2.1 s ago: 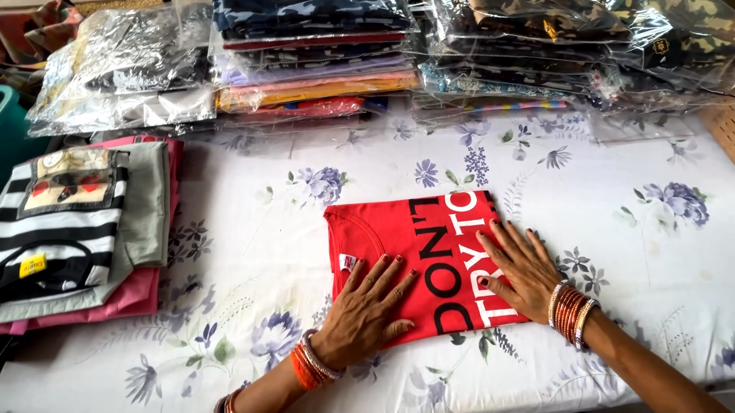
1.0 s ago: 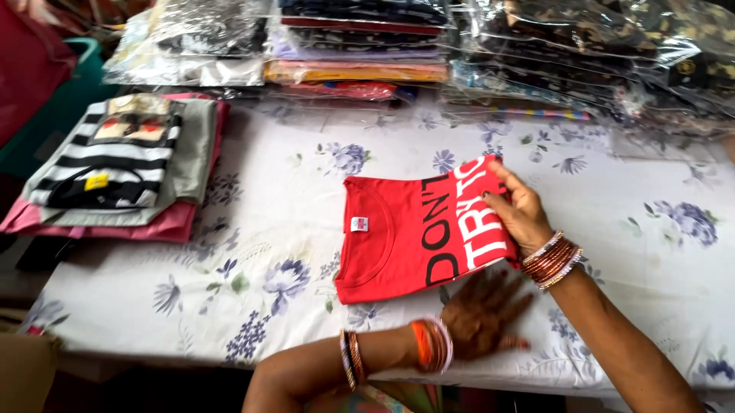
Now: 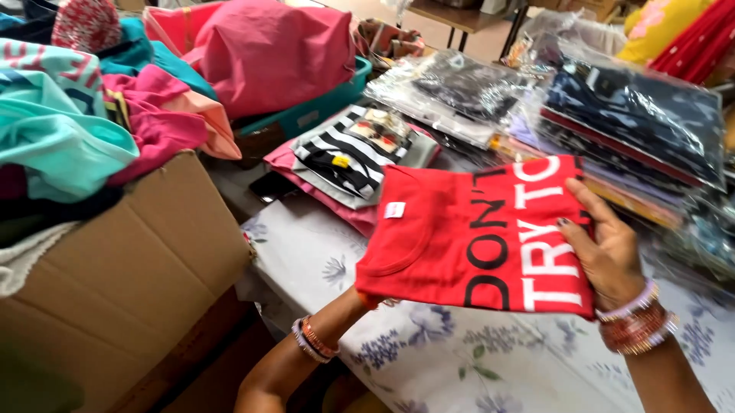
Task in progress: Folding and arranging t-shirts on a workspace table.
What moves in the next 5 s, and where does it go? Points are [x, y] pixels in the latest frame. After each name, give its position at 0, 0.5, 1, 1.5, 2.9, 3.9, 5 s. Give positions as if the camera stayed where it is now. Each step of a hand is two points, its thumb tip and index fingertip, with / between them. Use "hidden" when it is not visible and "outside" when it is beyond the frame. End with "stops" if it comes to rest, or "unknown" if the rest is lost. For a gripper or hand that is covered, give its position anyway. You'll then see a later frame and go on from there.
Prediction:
red t-shirt with lettering: [477, 235] [359, 159] [356, 142] [359, 139] [367, 163] [364, 169] [364, 169]
mint green t-shirt: [57, 126] [57, 126] [57, 126] [57, 126] [57, 126] [33, 144] hidden
left hand: [403, 239]/[423, 223] [356, 204]/[358, 189] [334, 170]/[292, 132] [389, 204]/[380, 186] [338, 163]/[318, 140] outside unknown
right hand: [558, 224]/[566, 183] [409, 126]/[396, 97] [401, 120]/[396, 109] [426, 132]/[429, 125] [438, 179]/[444, 155] [507, 335]/[499, 319] [522, 363]/[517, 324]

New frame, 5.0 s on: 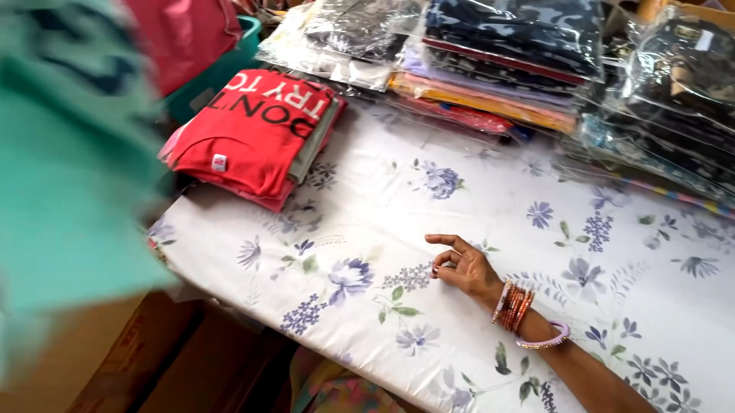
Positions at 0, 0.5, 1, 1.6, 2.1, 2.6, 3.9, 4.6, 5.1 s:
mint green t-shirt: hidden hidden [360, 119] [365, 147] [364, 149] [365, 148] [466, 197] [607, 236] outside
right hand: [436, 275]/[428, 242] [437, 279]/[433, 236] [437, 274]/[437, 251] [439, 261]/[443, 243] [439, 265]/[440, 251] [442, 257]/[441, 255] [446, 270]/[476, 209] outside unknown

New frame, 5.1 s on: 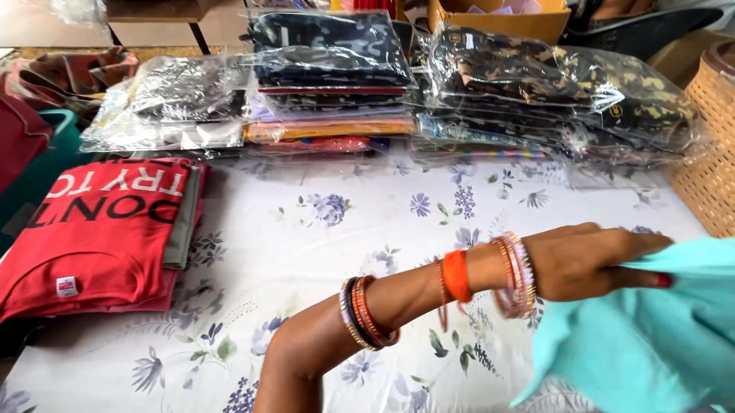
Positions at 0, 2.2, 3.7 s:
mint green t-shirt: [649, 338] [414, 294] [412, 263]
left hand: [655, 284]/[670, 255] [207, 316]/[203, 296] [271, 168]/[258, 153]

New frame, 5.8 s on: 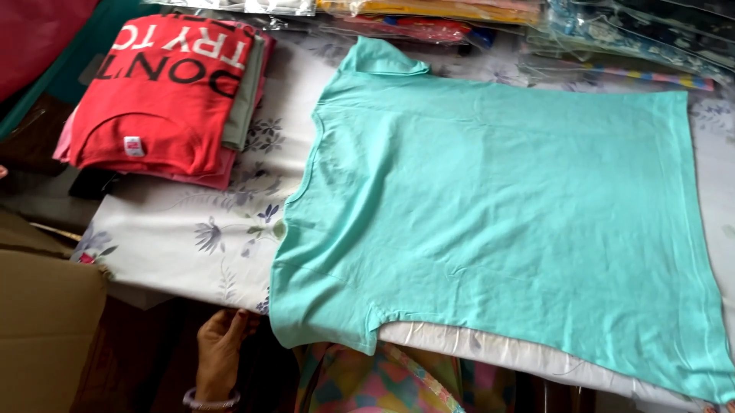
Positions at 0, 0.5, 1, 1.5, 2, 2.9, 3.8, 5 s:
mint green t-shirt: [500, 212] [500, 212] [500, 212] [487, 215] [491, 215] [483, 221] [490, 213] [490, 213]
left hand: [236, 311]/[247, 311] [236, 332]/[240, 335] [222, 319]/[217, 312] [278, 233]/[262, 250] [287, 227]/[272, 222] [294, 310]/[304, 288] [340, 196]/[325, 155] [451, 186]/[450, 142]

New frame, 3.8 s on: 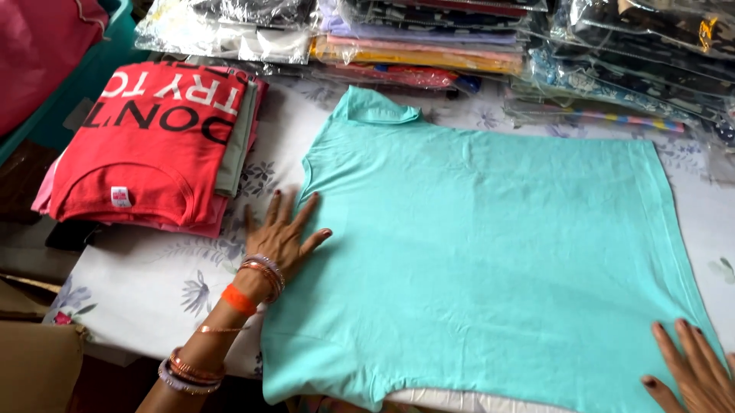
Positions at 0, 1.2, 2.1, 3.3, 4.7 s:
mint green t-shirt: [477, 264] [477, 264] [477, 264] [477, 264] [482, 244]
left hand: [330, 234]/[316, 192] [440, 224]/[439, 181] [444, 190]/[449, 152] [503, 357]/[546, 327] [544, 371]/[536, 365]
right hand: [644, 373]/[658, 327] [499, 304]/[502, 246] [492, 395]/[462, 338] [600, 172]/[616, 144] outside

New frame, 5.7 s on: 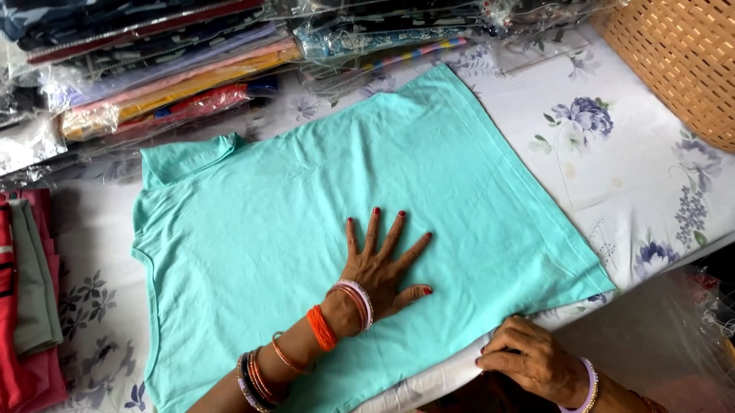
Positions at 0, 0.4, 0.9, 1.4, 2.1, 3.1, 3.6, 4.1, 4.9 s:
left hand: [430, 283]/[428, 226] [453, 316]/[464, 261] [459, 351]/[476, 281] outside/[509, 351] [484, 402]/[514, 348] [209, 208]/[178, 176] [203, 219]/[199, 190] [284, 214]/[261, 184] [132, 222]/[100, 197]
right hand: [485, 362]/[482, 360] [506, 342]/[504, 317] [579, 303]/[571, 288] [536, 280]/[521, 232] [534, 196]/[553, 151] [431, 120]/[442, 88] [432, 92]/[447, 62] [414, 104]/[426, 65] [403, 116]/[420, 78]

